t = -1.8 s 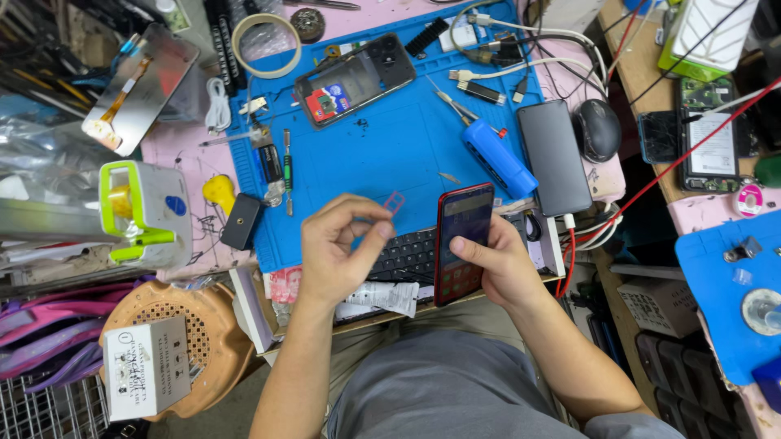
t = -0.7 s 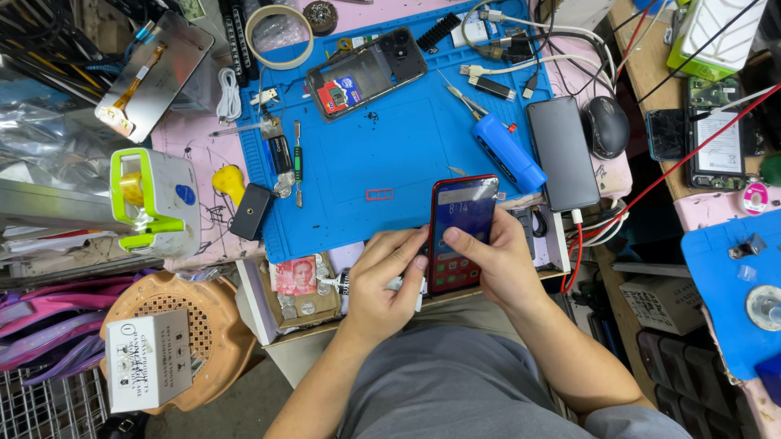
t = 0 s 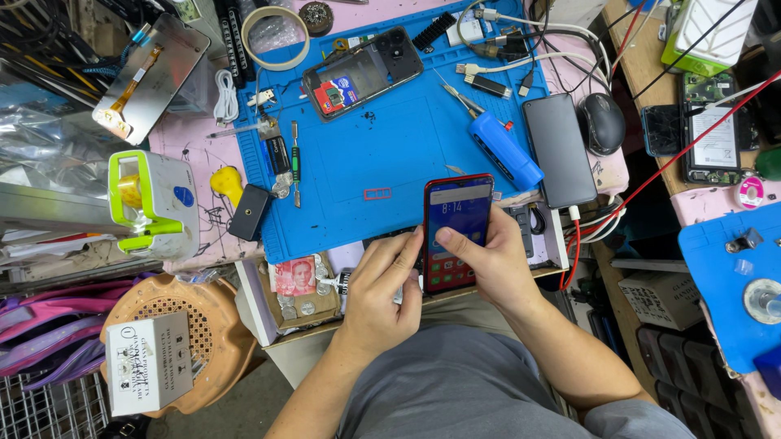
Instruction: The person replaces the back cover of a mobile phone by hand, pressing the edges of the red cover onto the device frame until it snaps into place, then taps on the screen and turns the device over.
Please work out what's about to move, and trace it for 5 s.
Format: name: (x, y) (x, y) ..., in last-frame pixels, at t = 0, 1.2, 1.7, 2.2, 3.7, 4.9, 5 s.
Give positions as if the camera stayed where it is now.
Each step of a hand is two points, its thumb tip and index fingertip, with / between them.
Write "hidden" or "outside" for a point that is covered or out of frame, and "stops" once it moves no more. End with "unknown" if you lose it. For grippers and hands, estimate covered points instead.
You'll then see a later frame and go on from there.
red smartphone: (456, 234) (464, 249) (457, 246) (451, 249) (450, 244) (443, 248) (403, 232)
small red SIM tray: (377, 194) (380, 197) (418, 214) (417, 220) hidden hidden hidden
left hand: (408, 272)/(419, 230) (372, 205)/(366, 196) (401, 225)/(401, 218) (395, 235)/(402, 230) (422, 251)/(421, 234) (408, 264)/(417, 248) (394, 249)/(382, 234)
right hand: (444, 232)/(445, 211) (475, 232)/(467, 238) (461, 230)/(442, 223) (450, 236)/(431, 222) (430, 266)/(426, 225) (462, 303)/(476, 290) (496, 273)/(496, 249)

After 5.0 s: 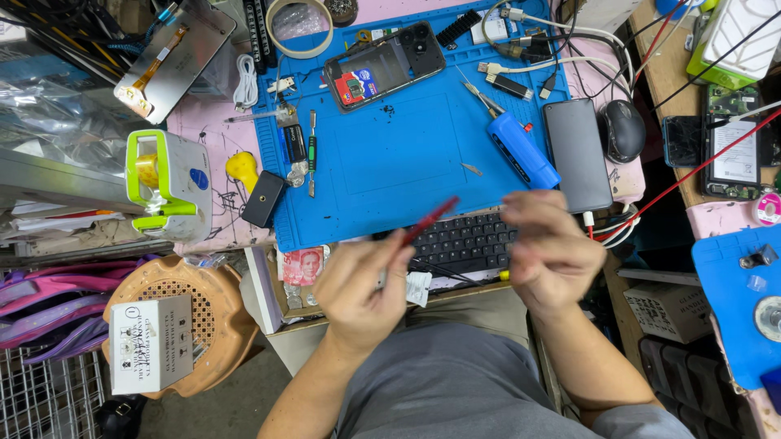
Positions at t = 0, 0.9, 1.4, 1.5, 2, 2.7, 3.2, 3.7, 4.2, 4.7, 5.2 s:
red smartphone: (417, 229) (429, 260) (428, 269) (433, 268) (445, 276) (448, 307) (448, 309) (447, 305) (448, 278) (449, 275) (420, 262)
left hand: (407, 246)/(396, 230) (396, 247)/(385, 190) (420, 260)/(416, 214) (431, 262)/(414, 237) (448, 269)/(428, 271) (429, 232)/(427, 234) (436, 258)/(411, 263) (438, 255)/(413, 251) (404, 215)/(410, 222) (434, 261)/(406, 272) (407, 246)/(404, 233)
right hand: (510, 275)/(510, 251) (446, 264)/(412, 234) (434, 251)/(425, 224) (438, 245)/(434, 225) (452, 245)/(441, 234) (446, 272)/(425, 255) (442, 280)/(418, 252) (444, 270)/(422, 247) (434, 279)/(443, 248) (424, 295)/(442, 264) (441, 265)/(428, 244)

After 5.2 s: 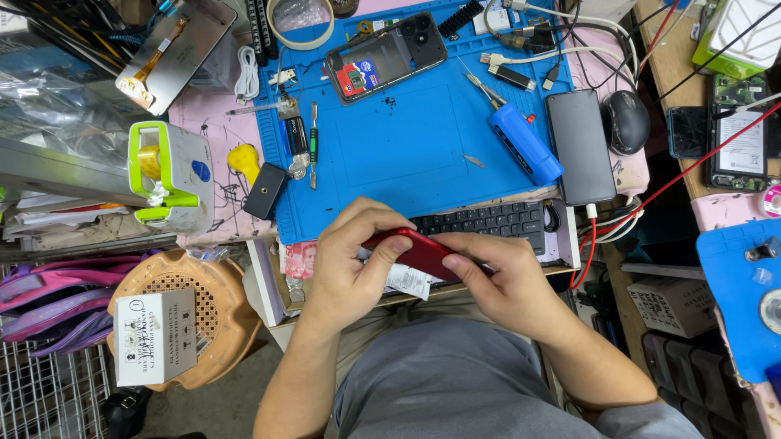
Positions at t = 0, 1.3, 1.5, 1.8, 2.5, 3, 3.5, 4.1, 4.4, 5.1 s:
red smartphone: (425, 255) (431, 259) (435, 254) (436, 254) (435, 255) (435, 252) (436, 251) (434, 263) (431, 264) (440, 264)
left hand: (411, 239)/(409, 226) (419, 225)/(405, 238) (405, 227)/(415, 238) (422, 247)/(421, 238) (433, 261)/(420, 245) (392, 213)/(405, 219) (392, 209)/(410, 224) (405, 225)/(409, 241) (408, 257)/(414, 243) (429, 239)/(415, 244)
right hand: (445, 259)/(432, 237) (443, 269)/(441, 249) (435, 259)/(445, 246) (439, 259)/(449, 246) (447, 262)/(454, 247) (441, 258)/(452, 245) (442, 257)/(453, 244) (436, 267)/(447, 255) (438, 272)/(445, 255) (439, 265)/(444, 247)

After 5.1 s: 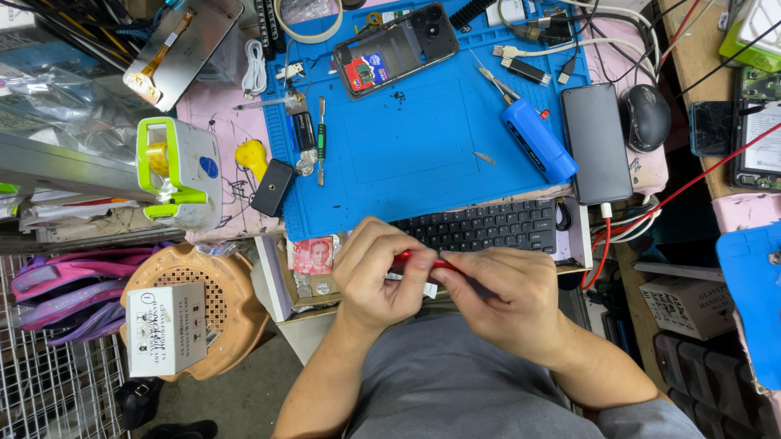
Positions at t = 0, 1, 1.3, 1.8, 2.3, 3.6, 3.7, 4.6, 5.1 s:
red smartphone: (439, 267) (445, 277) (449, 290) (445, 275) (419, 258) (453, 265) (444, 279) (458, 285) (456, 280)
left hand: (429, 242)/(414, 247) (407, 262)/(419, 240) (419, 243)/(405, 271) (425, 251)/(428, 226) (361, 252)/(365, 237) (423, 238)/(408, 261) (412, 223)/(398, 252) (458, 283)/(420, 293) (437, 237)/(418, 267)
right hand: (439, 268)/(444, 251) (461, 258)/(456, 250) (453, 268)/(451, 262) (452, 254)/(445, 248) (494, 258)/(481, 238) (446, 258)/(447, 227) (433, 271)/(436, 239) (457, 264)/(446, 235) (455, 257)/(446, 226)

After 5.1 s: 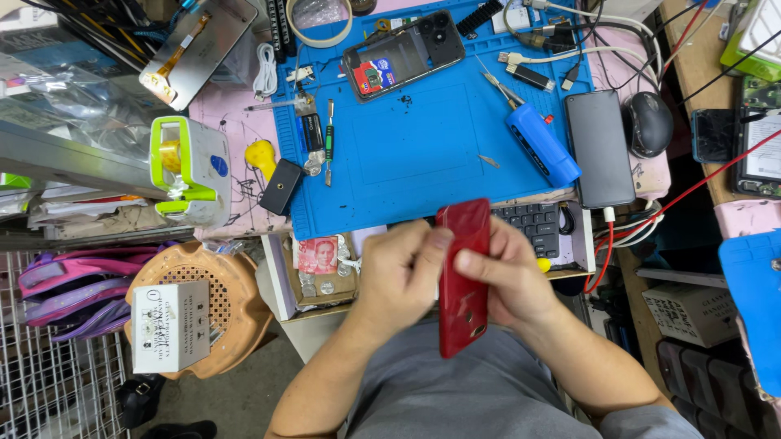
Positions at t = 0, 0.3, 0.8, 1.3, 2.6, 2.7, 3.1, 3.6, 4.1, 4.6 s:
red smartphone: (464, 278) (457, 288) (462, 282) (460, 260) (451, 278) (441, 273) (437, 262) (446, 288) (437, 281) (455, 275)
left hand: (446, 235)/(426, 264) (429, 215)/(415, 246) (414, 210)/(425, 199) (440, 259)/(436, 240) (439, 261)/(429, 256) (418, 251)/(414, 249) (420, 255)/(420, 210) (432, 266)/(441, 247) (428, 261)/(436, 233) (436, 264)/(439, 238)
right hand: (463, 256)/(454, 225) (454, 271)/(445, 241) (462, 260)/(448, 230) (474, 259)/(463, 235) (451, 259)/(440, 234) (457, 274)/(439, 239) (458, 262)/(448, 243) (450, 266)/(456, 276) (448, 273)/(451, 273) (460, 209)/(459, 241)

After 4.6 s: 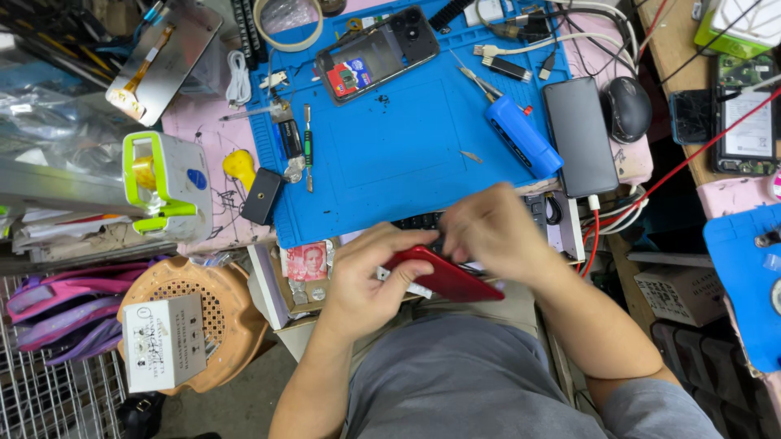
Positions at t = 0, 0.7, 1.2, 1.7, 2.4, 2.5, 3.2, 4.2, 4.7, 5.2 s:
red smartphone: (444, 274) (465, 221) (468, 227) (457, 272) (455, 270) (455, 274) (463, 270) (461, 266) (459, 278) (466, 268)
left hand: (425, 265)/(426, 239) (416, 250)/(405, 237) (448, 258)/(428, 276) (441, 229)/(427, 255) (442, 250)/(423, 271) (443, 251)/(423, 273) (463, 267)/(439, 283) (439, 241)/(432, 260) (417, 218)/(409, 205) (456, 264)/(441, 279)
right hand: (446, 208)/(448, 240) (485, 222)/(481, 205) (462, 241)/(461, 216) (449, 275)/(447, 232) (450, 265)/(439, 230) (454, 269)/(441, 230) (459, 251)/(452, 227) (453, 252)/(450, 221) (461, 251)/(445, 232) (465, 248)/(451, 218)

